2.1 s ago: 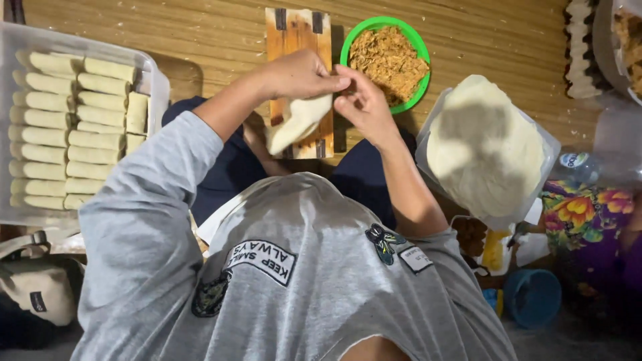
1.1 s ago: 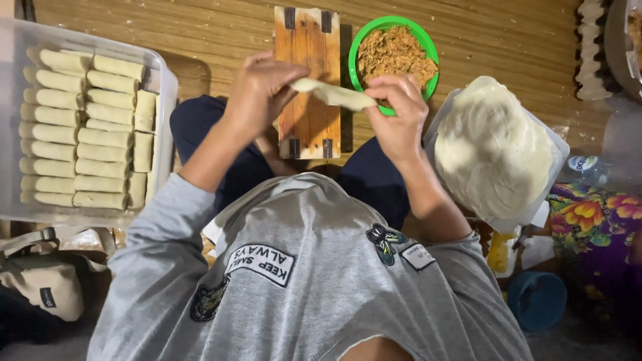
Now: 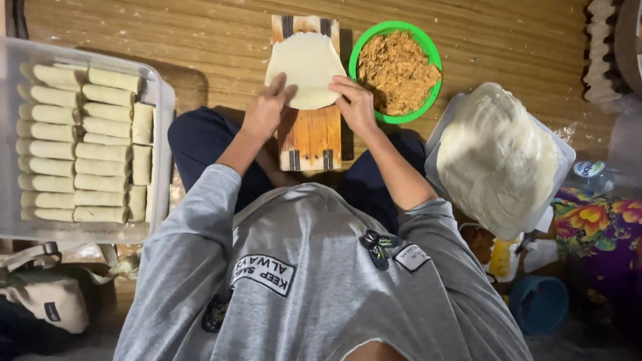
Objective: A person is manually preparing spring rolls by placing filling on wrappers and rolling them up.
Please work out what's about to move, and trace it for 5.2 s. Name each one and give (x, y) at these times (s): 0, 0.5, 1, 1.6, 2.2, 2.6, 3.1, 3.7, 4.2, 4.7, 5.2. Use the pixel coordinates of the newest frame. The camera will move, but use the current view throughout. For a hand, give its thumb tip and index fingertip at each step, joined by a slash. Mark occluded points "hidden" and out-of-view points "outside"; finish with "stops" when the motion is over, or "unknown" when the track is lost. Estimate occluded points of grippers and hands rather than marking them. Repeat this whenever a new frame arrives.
pale spring roll wrapper: (306, 70) (305, 85) stops
portion of orange shredded filling: hidden hidden hidden hidden hidden (398, 78) (296, 106) (303, 109) (305, 102) stops
left hand: (285, 103)/(295, 88) (299, 128)/(293, 104) (303, 139)/(294, 106) (302, 137)/(293, 108) (301, 136)/(292, 107) (298, 135)/(289, 106) (274, 124)/(272, 106) (290, 111)/(288, 105) (295, 107)/(294, 107) (299, 112)/(299, 113) (301, 109)/(300, 110)
right hand: (336, 95)/(330, 87) (329, 120)/(325, 106) (367, 71)/(376, 79) (373, 92)/(368, 78) (383, 90)/(381, 89) (391, 89)/(393, 83) (303, 111)/(292, 102) (318, 110)/(314, 100) (317, 106)/(315, 103) (313, 105)/(313, 101) (310, 110)/(309, 107)

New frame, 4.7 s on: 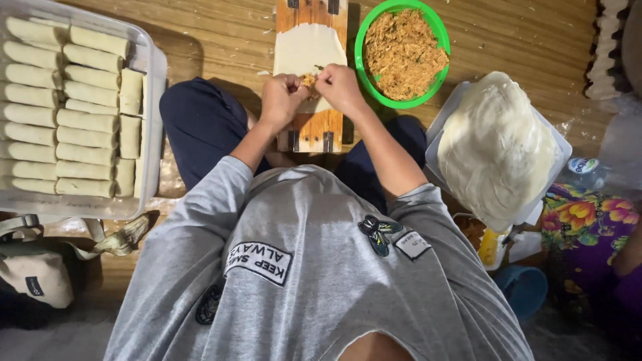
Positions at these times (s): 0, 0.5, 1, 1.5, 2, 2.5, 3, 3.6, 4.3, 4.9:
portion of orange shredded filling: (309, 80) (309, 79) (311, 89) (308, 89) stops
left hand: (304, 92)/(304, 94) (306, 89)/(304, 91) (297, 96)/(298, 92) (290, 90)/(290, 86) (292, 85)/(293, 82) (286, 95)/(286, 79) (293, 104)/(296, 79) (295, 89)/(299, 84) (289, 107)/(289, 103) (299, 118)/(300, 114)
right hand: (317, 86)/(318, 82) (315, 91)/(314, 88) (327, 93)/(320, 92) (317, 90)/(317, 94) (313, 90)/(311, 93) (307, 107)/(307, 73) (308, 105)/(311, 75) (313, 105)/(314, 82) (389, 65)/(386, 74) (324, 95)/(324, 97)

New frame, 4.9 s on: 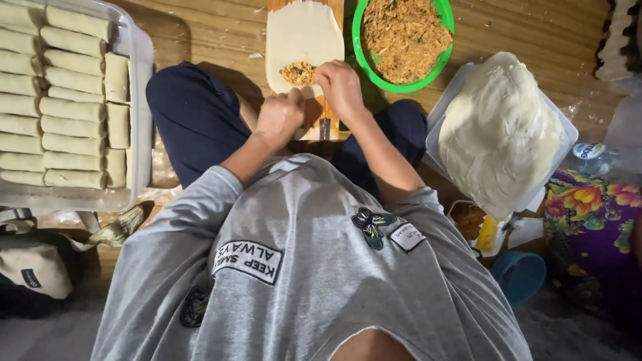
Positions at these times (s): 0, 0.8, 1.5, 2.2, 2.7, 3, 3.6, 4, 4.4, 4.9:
pale spring roll wrapper: (304, 47) (303, 42) (304, 43) (304, 42) (301, 40) (301, 41) (286, 41) (290, 43) (295, 43) (292, 38)
left hand: (293, 103)/(294, 99) (296, 91)/(291, 86) (287, 67)/(285, 61) (320, 113)/(314, 72) (322, 107)/(315, 71) (320, 99)/(318, 71) (306, 93)/(307, 64) (308, 93)/(302, 67) (300, 85)/(291, 50) (265, 71)/(264, 74)
right hand: (319, 78)/(319, 80) (312, 90)/(313, 89) (317, 70)/(318, 65) (321, 65)/(317, 63) (337, 50)/(326, 31) (328, 116)/(325, 102) (309, 120)/(327, 94) (324, 123)/(333, 95) (334, 90)/(335, 74) (283, 76)/(284, 78)

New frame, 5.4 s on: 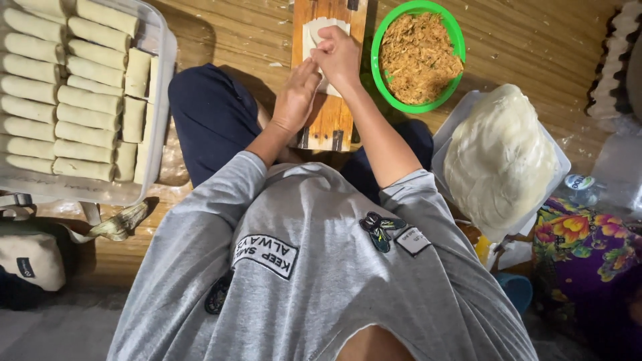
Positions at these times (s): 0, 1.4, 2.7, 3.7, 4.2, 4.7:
pale spring roll wrapper: (323, 55) (321, 52) (331, 54) (336, 38) (338, 31) (342, 20)
left hand: (318, 88)/(316, 77) (322, 88)/(317, 68) (317, 66)/(321, 62) (319, 47)/(334, 33) (325, 28)/(321, 18) (323, 39)/(335, 8)
right hand: (317, 53)/(320, 35) (343, 67)/(347, 61) (347, 72)/(339, 71) (345, 44)/(343, 43) (356, 31)/(347, 30) (351, 47)/(349, 12)

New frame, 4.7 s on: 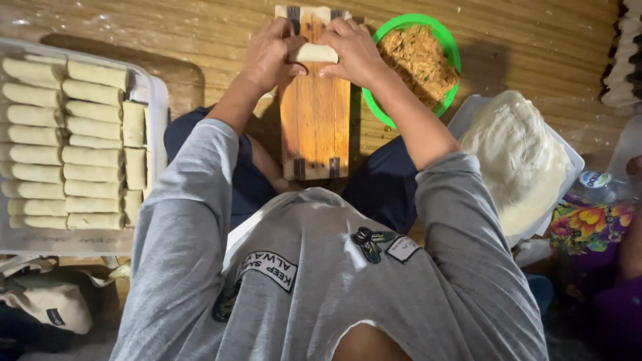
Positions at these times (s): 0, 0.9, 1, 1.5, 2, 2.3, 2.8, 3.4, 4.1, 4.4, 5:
pale spring roll wrapper: (314, 53) (297, 114) (298, 112) (276, 116) (76, 88) (96, 85) hidden hidden hidden hidden hidden
pale spring roll wrapper: hidden hidden hidden hidden hidden hidden hidden (530, 113) (497, 142) (498, 144) (505, 138)
left hand: (299, 72)/(305, 44) (291, 119)/(275, 81) (293, 130)/(286, 92) (256, 104)/(231, 73) (222, 147)/(216, 139) (207, 138)/(196, 130) (237, 142)/(223, 132) (274, 119)/(274, 102) (260, 114)/(267, 99) (262, 115)/(268, 102) (384, 98)/(395, 85)
right hand: (327, 76)/(320, 45) (299, 133)/(315, 93) (295, 140)/(312, 101) (280, 124)/(274, 102) (92, 127)/(84, 117) (100, 130)/(91, 116) (126, 163)/(106, 149) (490, 126)/(488, 123) (506, 124)/(513, 118) (505, 126)/(514, 121) (498, 121)/(512, 114)

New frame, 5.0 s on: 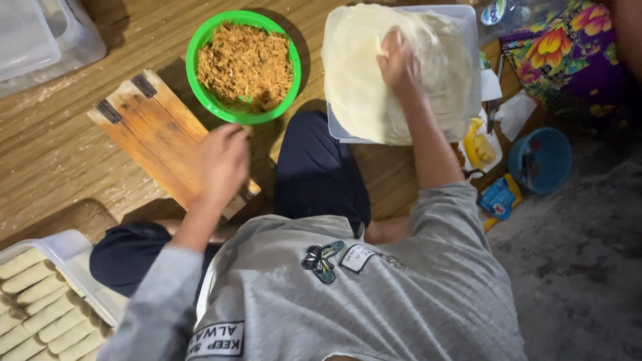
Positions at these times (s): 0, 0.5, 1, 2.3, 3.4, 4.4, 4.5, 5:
pale spring roll wrapper: (397, 73) (408, 68) (409, 69) (232, 193) (209, 191) (163, 215) (171, 213) (170, 154)
left hand: (246, 144)/(245, 127) (374, 55)/(377, 45) (356, 90)/(356, 84) (245, 188)/(230, 174) (209, 209)/(181, 155) (150, 223)/(139, 221) (146, 225)/(130, 211) (145, 170)/(135, 147)
right hand: (383, 60)/(388, 46) (378, 71)/(378, 64) (387, 100)/(389, 85) (200, 160)/(233, 165) (176, 155)/(205, 157) (202, 183)/(187, 183) (210, 184)/(190, 183) (194, 134)/(181, 129)

